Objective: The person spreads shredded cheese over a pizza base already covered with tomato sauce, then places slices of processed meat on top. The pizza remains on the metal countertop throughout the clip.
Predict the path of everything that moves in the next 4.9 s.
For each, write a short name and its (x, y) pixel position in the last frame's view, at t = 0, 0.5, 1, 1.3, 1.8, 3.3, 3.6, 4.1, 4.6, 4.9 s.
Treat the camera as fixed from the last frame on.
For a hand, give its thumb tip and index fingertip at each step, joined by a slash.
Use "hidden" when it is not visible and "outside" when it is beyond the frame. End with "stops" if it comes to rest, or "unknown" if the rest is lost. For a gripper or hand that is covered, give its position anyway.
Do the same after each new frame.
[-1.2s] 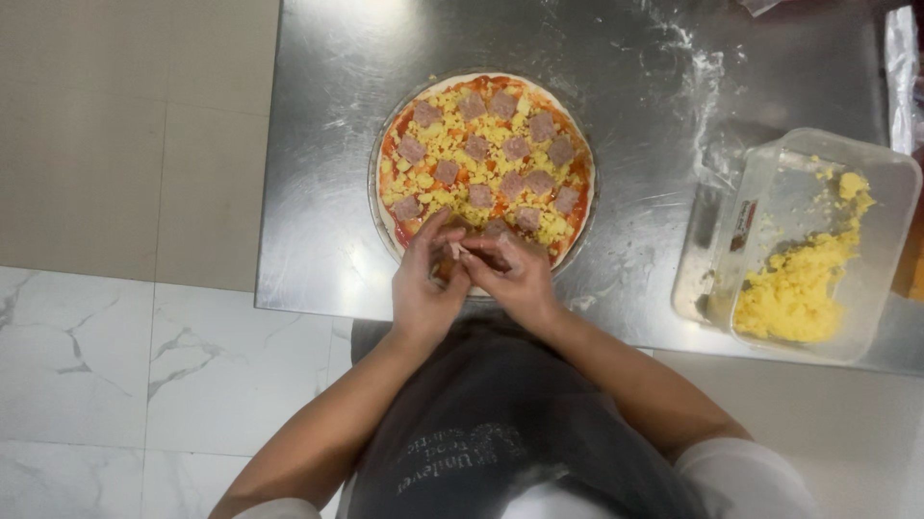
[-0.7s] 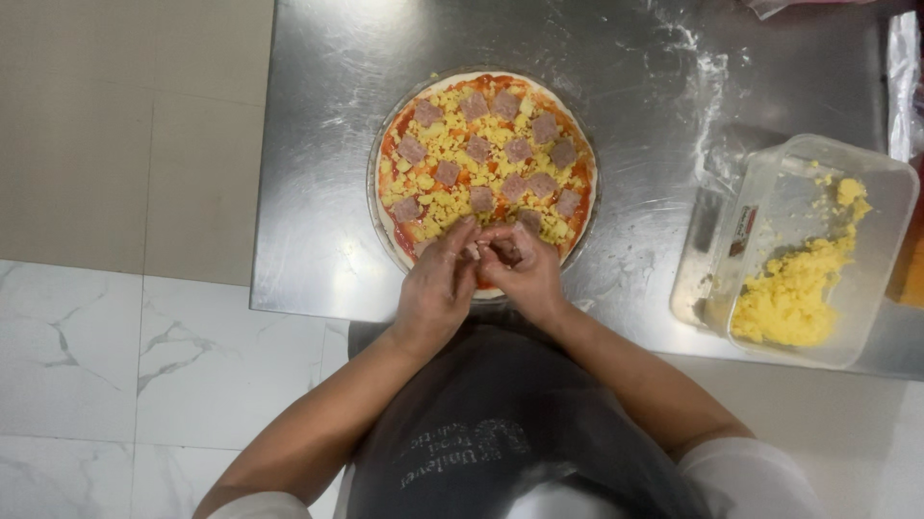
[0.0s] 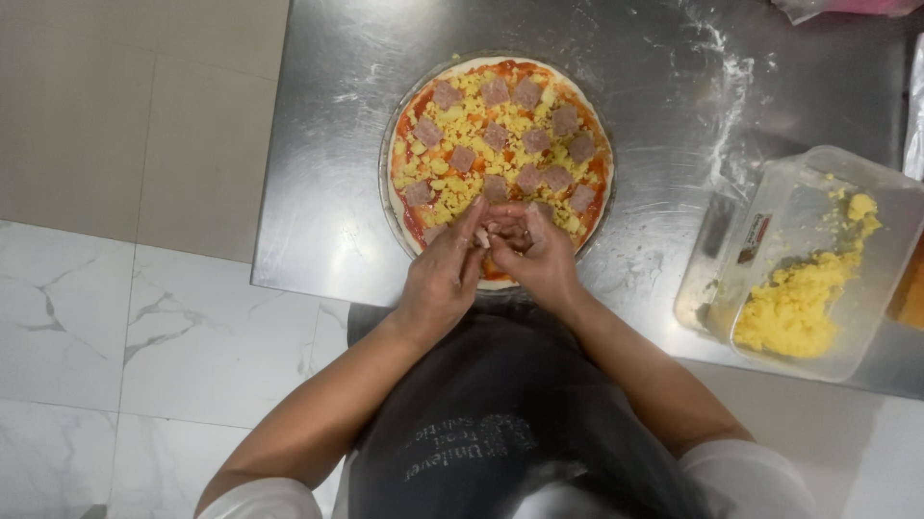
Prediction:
pink square meat slice: (482, 236) (472, 219) (473, 214) (476, 213) (475, 213) (446, 197) stops
pink square meat slice: hidden hidden hidden hidden hidden hidden (502, 73) (513, 67) (530, 38) (513, 63)
left hand: (481, 249)/(480, 198) (470, 237)/(453, 182) (477, 225)/(473, 199) (477, 223)/(474, 202) (476, 220)/(478, 203) (467, 129)/(463, 108) (509, 105)/(507, 55) (506, 78)/(518, 47) (528, 53)/(534, 1) (515, 80)/(515, 36)
right hand: (492, 244)/(491, 210) (484, 233)/(491, 201) (487, 219)/(487, 195) (487, 215)/(487, 195) (495, 201)/(489, 193) (501, 132)/(489, 120) (521, 90)/(523, 73) (526, 84)/(520, 75) (544, 52)/(551, 25) (528, 77)/(537, 43)

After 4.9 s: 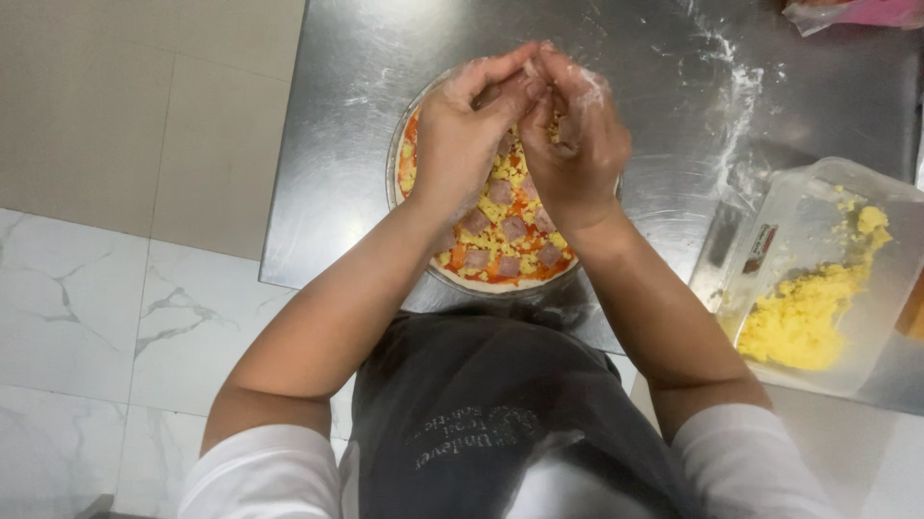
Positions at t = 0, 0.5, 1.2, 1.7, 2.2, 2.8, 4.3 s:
pink square meat slice: (531, 72) (534, 95) (478, 129) (470, 134) (470, 134) (470, 134) hidden
pink square meat slice: hidden (547, 97) (603, 124) (641, 157) (615, 208) (577, 237) (575, 242)
left hand: (532, 87)/(533, 45) (511, 115)/(521, 78) (457, 139)/(492, 115) (433, 112)/(462, 95) (423, 185)/(439, 162) (483, 264)/(507, 252) (484, 115)/(506, 98)
right hand: (544, 85)/(554, 53) (528, 99)/(554, 55) (616, 121)/(611, 121) (665, 149)/(660, 155) (633, 209)/(632, 210) (588, 237)/(593, 229) (580, 264)/(577, 246)

